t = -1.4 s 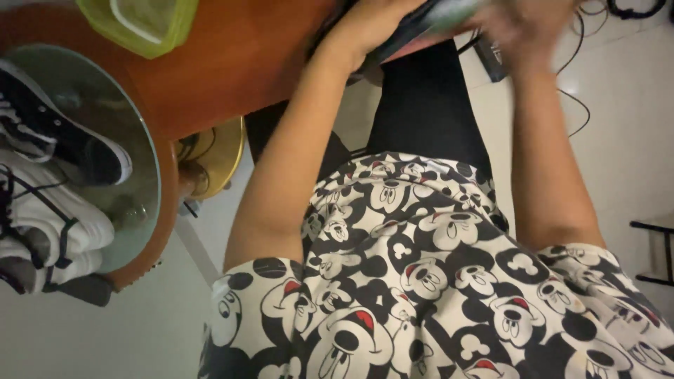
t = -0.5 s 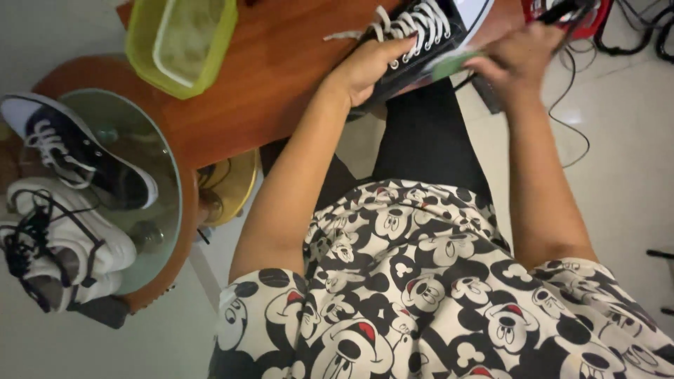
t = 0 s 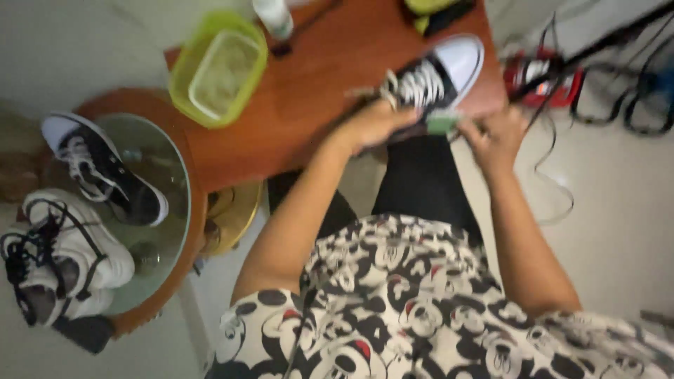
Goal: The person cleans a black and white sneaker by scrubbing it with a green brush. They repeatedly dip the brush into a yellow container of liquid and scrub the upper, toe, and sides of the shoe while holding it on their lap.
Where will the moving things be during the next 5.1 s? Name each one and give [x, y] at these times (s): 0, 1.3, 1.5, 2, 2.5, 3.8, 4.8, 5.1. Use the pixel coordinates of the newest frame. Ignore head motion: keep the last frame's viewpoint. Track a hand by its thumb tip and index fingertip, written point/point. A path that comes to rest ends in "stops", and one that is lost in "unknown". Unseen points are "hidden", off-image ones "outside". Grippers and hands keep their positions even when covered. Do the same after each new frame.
black and white sneaker: [416, 93] [401, 109] [402, 109] [405, 108] [408, 93] [383, 107] [368, 101] [370, 105]
green scrub brush: [451, 125] [402, 150] [401, 149] [407, 143] [450, 103] [472, 92] [222, 85] [239, 43]
left hand: [422, 114]/[414, 98] [356, 167]/[357, 131] [354, 164]/[345, 131] [361, 151]/[357, 130] [409, 144]/[392, 90] [338, 148]/[343, 126] [325, 152]/[317, 128] [330, 153]/[325, 122]
right hand: [457, 125]/[476, 129] [406, 150]/[417, 149] [405, 150]/[416, 149] [415, 143]/[426, 143] [448, 104]/[455, 110] [471, 92]/[474, 97] [230, 77]/[231, 74] [254, 40]/[254, 41]

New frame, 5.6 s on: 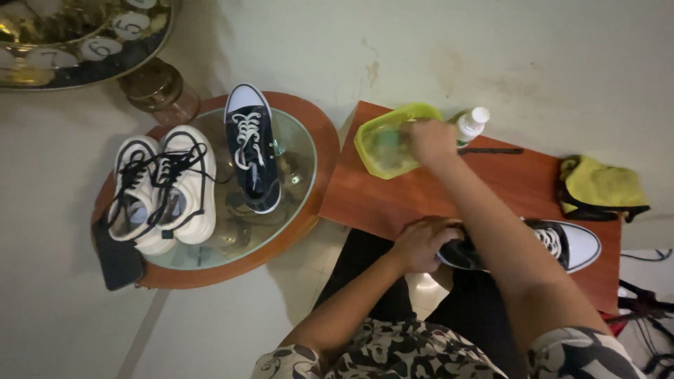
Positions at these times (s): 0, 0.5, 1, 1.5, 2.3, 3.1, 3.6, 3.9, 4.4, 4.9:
green scrub brush: [398, 137] [411, 149] [415, 145] [431, 138] [432, 140] [435, 142] [437, 139] [437, 141] [435, 140] [484, 153]
left hand: [442, 254]/[460, 233] [440, 255]/[464, 229] [440, 252]/[461, 231] [436, 252]/[461, 229] [437, 251]/[458, 230] [436, 251]/[458, 230] [437, 250]/[459, 229] [444, 252]/[461, 230] [451, 255]/[462, 227] [461, 267]/[466, 214]
right hand: [411, 139]/[414, 142] [430, 150]/[420, 152] [430, 144]/[439, 133] [443, 146]/[455, 139] [444, 148]/[459, 141] [449, 149]/[460, 140] [447, 147]/[460, 139] [449, 146]/[461, 136] [448, 147]/[460, 137] [502, 164]/[503, 164]

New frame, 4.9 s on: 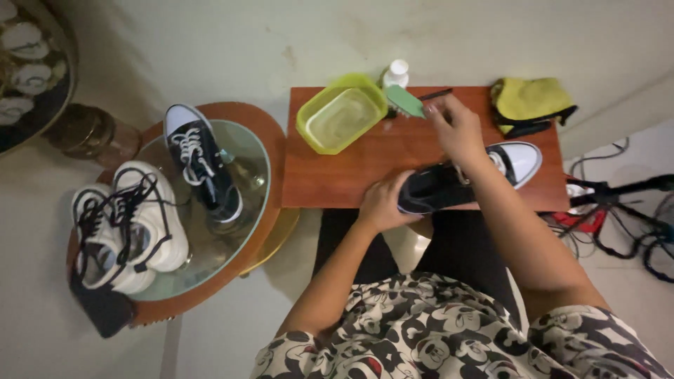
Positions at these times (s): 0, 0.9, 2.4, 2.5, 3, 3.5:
black and white sneaker: [469, 180] [483, 170] [491, 158] [488, 161] [500, 163] [473, 187]
green scrub brush: [413, 105] [528, 149] [524, 161] [527, 161] [508, 171] [489, 189]
left hand: [423, 216]/[413, 167] [439, 190]/[438, 166] [488, 159]/[477, 156] [487, 157]/[485, 156] [493, 158]/[497, 161] [465, 198]/[458, 198]
right hand: [431, 110]/[433, 111] [539, 170]/[536, 174] [537, 173]/[539, 173] [543, 172]/[541, 174] [517, 186]/[521, 184] [499, 200]/[504, 203]

